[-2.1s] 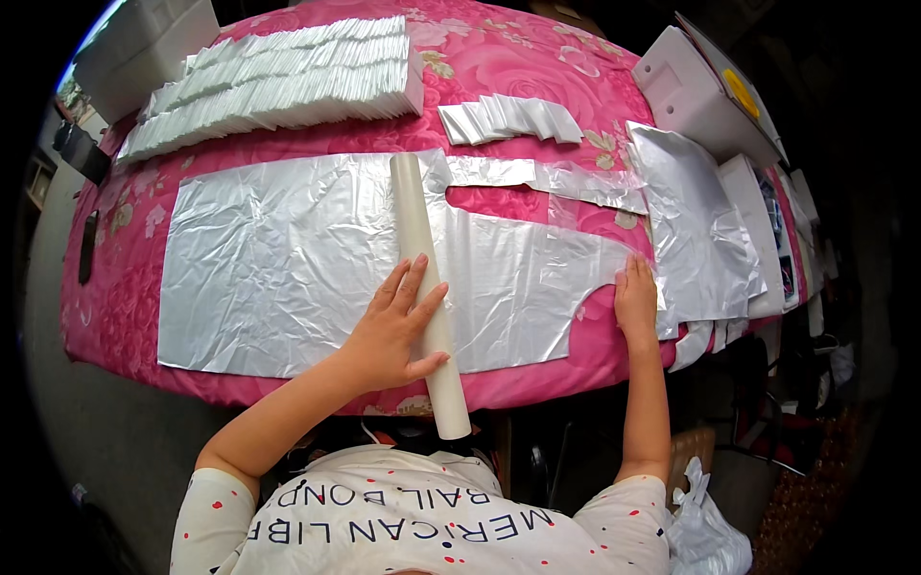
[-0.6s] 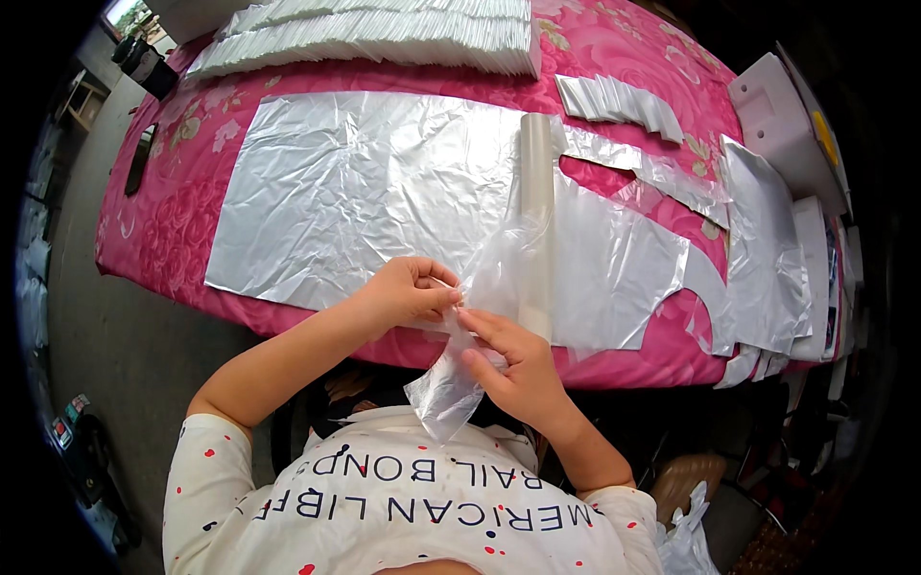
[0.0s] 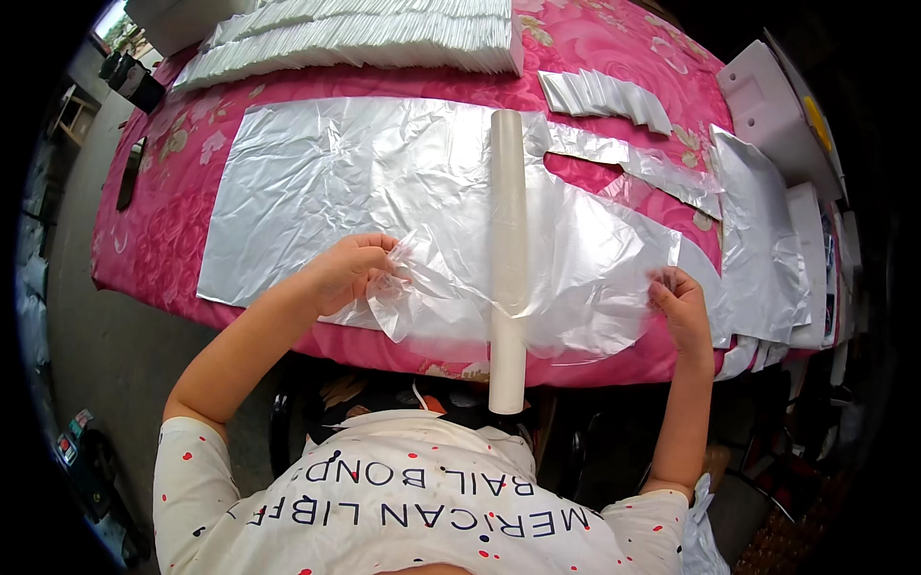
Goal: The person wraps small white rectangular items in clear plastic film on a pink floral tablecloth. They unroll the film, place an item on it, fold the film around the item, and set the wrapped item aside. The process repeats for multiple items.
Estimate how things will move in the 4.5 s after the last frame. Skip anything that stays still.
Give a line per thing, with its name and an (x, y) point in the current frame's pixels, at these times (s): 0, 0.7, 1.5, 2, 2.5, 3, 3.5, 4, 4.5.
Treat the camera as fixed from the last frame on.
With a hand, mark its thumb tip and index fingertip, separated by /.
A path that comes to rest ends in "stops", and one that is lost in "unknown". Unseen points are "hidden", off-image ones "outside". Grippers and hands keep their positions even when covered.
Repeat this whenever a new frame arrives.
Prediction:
thin translucent plastic apron: (460, 237) (427, 224) (437, 218) (435, 219) (440, 217) (395, 205) (372, 205) (367, 215) (395, 214)
left hand: (393, 268)/(411, 254) (240, 194)/(256, 169) (486, 291)/(494, 234) (487, 288)/(491, 234) (486, 290)/(491, 236) (501, 290)/(503, 236) (416, 256)/(403, 198) (344, 238)/(326, 196) (343, 223)/(327, 188)
right hand: (654, 287)/(652, 279) (482, 392)/(497, 392) (507, 308)/(526, 324) (596, 125)/(580, 117) (726, 102)/(709, 75) (268, 215)/(275, 178) (363, 190)/(389, 118) (354, 191)/(366, 170) (639, 163)/(635, 158)

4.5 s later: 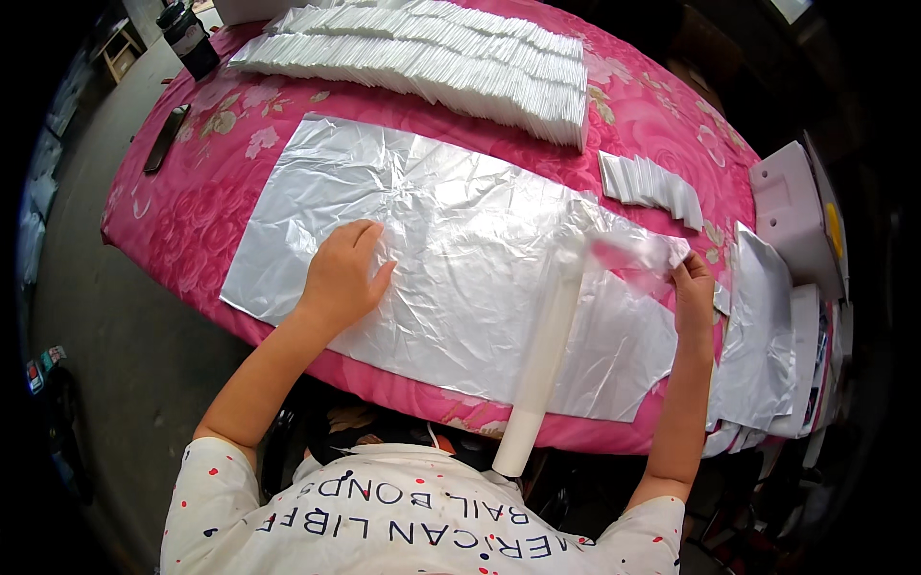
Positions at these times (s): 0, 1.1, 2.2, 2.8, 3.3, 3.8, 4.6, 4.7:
white plastic tube: (554, 331) (426, 284) (313, 257) (423, 340) (415, 358) (393, 388) (487, 320) (491, 315)
thin translucent plastic apron: (432, 259) (406, 256) (332, 206) (444, 319) (434, 343) (547, 298) (501, 292) (508, 289)
left hand: (387, 263)/(378, 224) (304, 200)/(345, 200) (275, 383)/(361, 352) (359, 419)/(378, 414) (346, 425)/(373, 434) (310, 451)/(329, 443) (444, 415)/(475, 364) (441, 432)/(473, 374)
right hand: (668, 256)/(665, 251) (351, 440)/(319, 385) (307, 205)/(312, 180) (537, 202)/(536, 195) (511, 260)/(510, 272) (629, 237)/(625, 244) (560, 225)/(562, 231) (561, 223)/(562, 229)

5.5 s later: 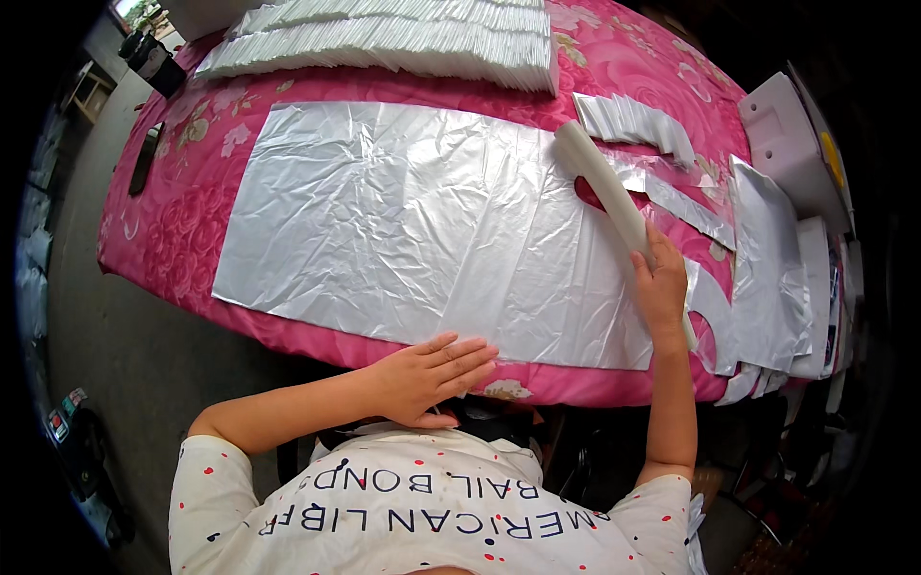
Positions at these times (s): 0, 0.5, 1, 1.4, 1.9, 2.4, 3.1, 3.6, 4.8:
white plastic tube: (633, 233) (498, 266) (510, 173) stops
thin translucent plastic apron: (489, 259) (484, 286) (481, 284) (476, 311) (494, 238) (491, 241) (490, 298) (493, 274) (500, 268)
left hand: (456, 423)/(488, 361) (460, 397)/(497, 368) (446, 393)/(476, 367) (448, 367)/(472, 317) (473, 305)/(458, 238) (479, 336)/(483, 275) (460, 348)/(474, 326) (461, 300)/(464, 259) (514, 315)/(492, 231)
right hand: (628, 258)/(639, 222) (529, 287)/(514, 250) (520, 288)/(489, 263) (498, 340)/(482, 310) (503, 275)/(505, 285) (506, 283)/(518, 241) (509, 311)/(497, 297) (507, 283)/(510, 287) (505, 278)/(518, 279)

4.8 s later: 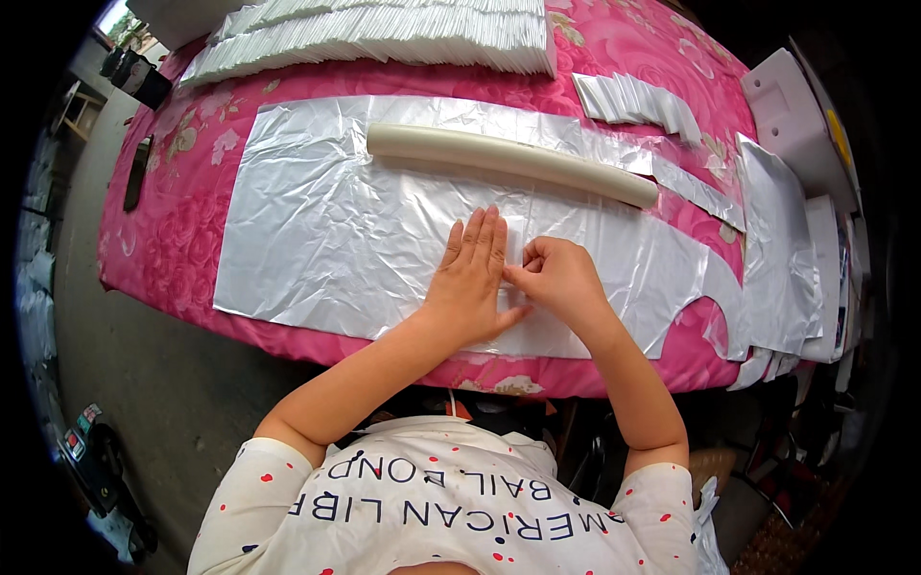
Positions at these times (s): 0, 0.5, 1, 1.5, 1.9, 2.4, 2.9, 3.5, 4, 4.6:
white plastic tube: (515, 158) (515, 158) (515, 158) (515, 158) (506, 167) (515, 250) (533, 261) (548, 260) (526, 264) (531, 272)
thin translucent plastic apron: (507, 259) (457, 322) (407, 382) (689, 114) stops
thin translucent plastic apron: (443, 218) (443, 218) (443, 218) (443, 218) (443, 218) (443, 218) (502, 228) (514, 242) (440, 220) (441, 221)
left hand: (523, 307)/(497, 221) (410, 378)/(425, 368) (396, 398)/(395, 389) (430, 362)/(434, 323) (426, 341)/(437, 299) (526, 315)/(531, 234) (539, 319)/(558, 251) (523, 295)/(522, 286) (295, 210)/(302, 174) (508, 300)/(514, 246)
right hand: (512, 270)/(526, 270) (439, 277)/(451, 219) (423, 375)/(396, 355) (694, 125)/(702, 121) (599, 173)/(602, 136) (563, 328)/(566, 285) (722, 296)/(727, 288) (517, 375)/(523, 356) (508, 392)/(530, 398) (533, 333)/(546, 329)

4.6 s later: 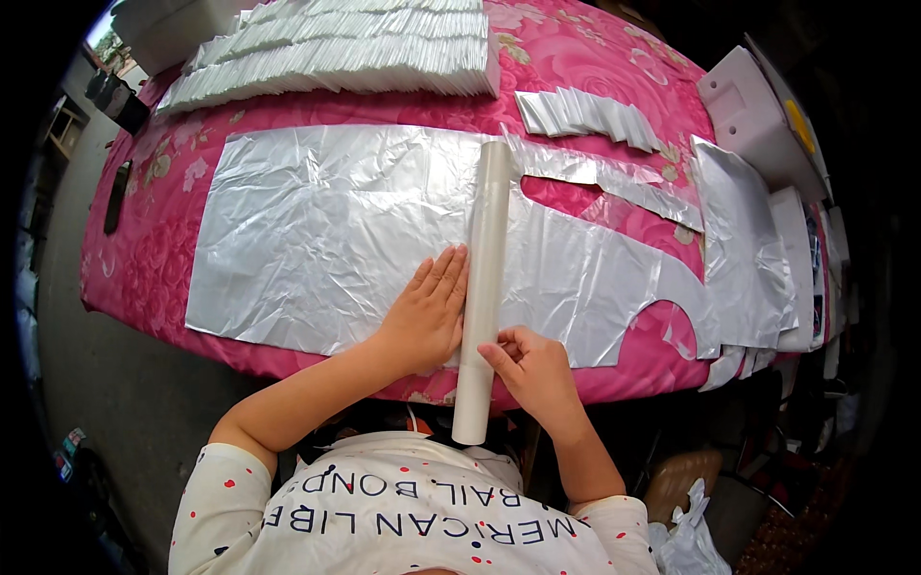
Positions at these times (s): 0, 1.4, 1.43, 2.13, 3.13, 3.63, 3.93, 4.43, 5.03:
white plastic tube: (484, 287) (492, 284) (491, 286) (314, 266) (250, 252) (371, 269) (380, 276) (390, 329) (388, 354)
thin translucent plastic apron: (396, 241) (356, 240) (357, 239) (305, 245) (271, 204) (393, 224) (403, 229) (411, 304) (405, 333)
left hand: (460, 314)/(464, 262) (437, 152)/(450, 149) (438, 145)/(456, 150) (205, 217)/(244, 199) (218, 387)/(290, 338) (301, 327)/(362, 306) (312, 330)/(371, 309) (341, 387)/(357, 394) (344, 424)/(352, 416)
right hand: (483, 344)/(498, 342) (469, 300)/(465, 259) (479, 301)/(478, 261) (286, 440)/(252, 394) (210, 200)/(224, 179) (344, 222)/(367, 207) (360, 224)/(382, 209) (473, 188)/(473, 189) (469, 240)/(477, 253)

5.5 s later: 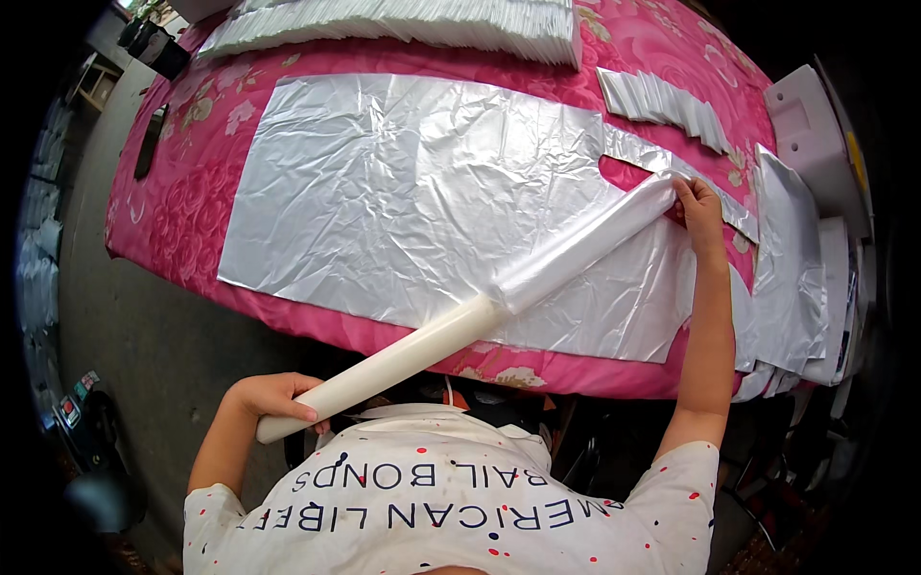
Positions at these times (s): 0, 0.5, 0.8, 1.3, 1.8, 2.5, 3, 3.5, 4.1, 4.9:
white plastic tube: (403, 359) (485, 289) (509, 266) (510, 272) (630, 229) (539, 140) stops
thin translucent plastic apron: (587, 244) (527, 245) (530, 234) (519, 231) (508, 259) (503, 260) (502, 294) (526, 222) (518, 216) (511, 297)
left hand: (316, 420)/(340, 409) (440, 314)/(465, 269) (471, 392)/(508, 320) (500, 411)/(514, 333) (474, 398)/(511, 331) (472, 387)/(514, 364) (465, 371)/(501, 327) (495, 277)/(479, 212) (506, 321)/(509, 253) (474, 344)/(500, 308)
right hand: (673, 178)/(670, 188) (604, 153)/(603, 163) (591, 150)/(593, 160) (525, 290)/(524, 234) (640, 271)/(651, 228) (559, 164)/(543, 124) (527, 323)/(506, 294) (533, 253)/(533, 264) (529, 266)/(536, 222) (531, 317)/(520, 300)

